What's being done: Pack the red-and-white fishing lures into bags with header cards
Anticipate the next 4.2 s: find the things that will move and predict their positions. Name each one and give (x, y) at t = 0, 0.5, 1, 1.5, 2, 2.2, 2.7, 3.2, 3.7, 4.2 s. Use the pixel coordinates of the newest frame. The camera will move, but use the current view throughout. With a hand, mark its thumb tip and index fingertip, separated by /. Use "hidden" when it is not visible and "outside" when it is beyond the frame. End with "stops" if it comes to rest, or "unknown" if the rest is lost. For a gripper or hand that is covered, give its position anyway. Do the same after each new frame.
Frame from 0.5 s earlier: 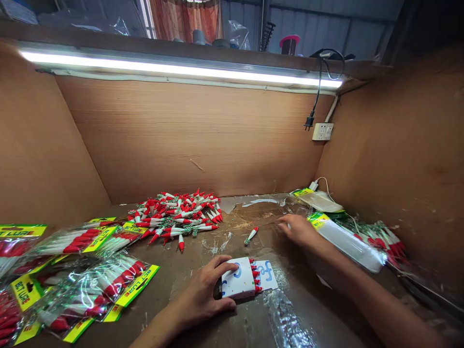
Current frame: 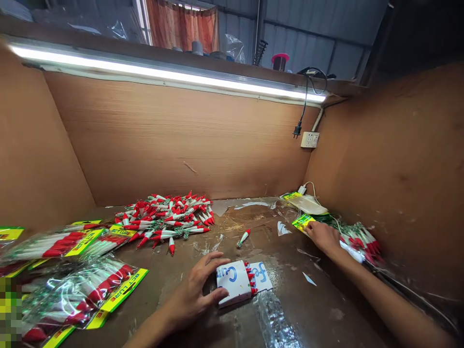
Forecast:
white card sleeve of lures: (242, 280) (248, 277) (241, 291) (260, 313) (270, 295) (265, 286) (259, 275) (255, 286) (248, 290) (249, 287)
clear bag with yellow header card: (332, 241) (206, 300) (194, 273) (201, 295) (198, 301) (199, 304) (193, 304) (195, 316) (198, 314) (211, 302)
left hand: (225, 292)/(229, 264) (216, 270)/(214, 272) (197, 249)/(204, 257) (207, 265)/(212, 273) (208, 271)/(211, 281) (210, 273)/(212, 283) (207, 276)/(209, 282) (209, 280)/(206, 289) (212, 288)/(215, 270) (239, 263)/(233, 271)
right hand: (308, 227)/(309, 231) (208, 328)/(194, 331) (236, 324)/(219, 278) outside/(237, 321) (289, 316)/(279, 285) (287, 306)/(272, 275) (284, 289)/(267, 268) (282, 298)/(265, 280) (275, 297)/(253, 274) (273, 299)/(252, 269)

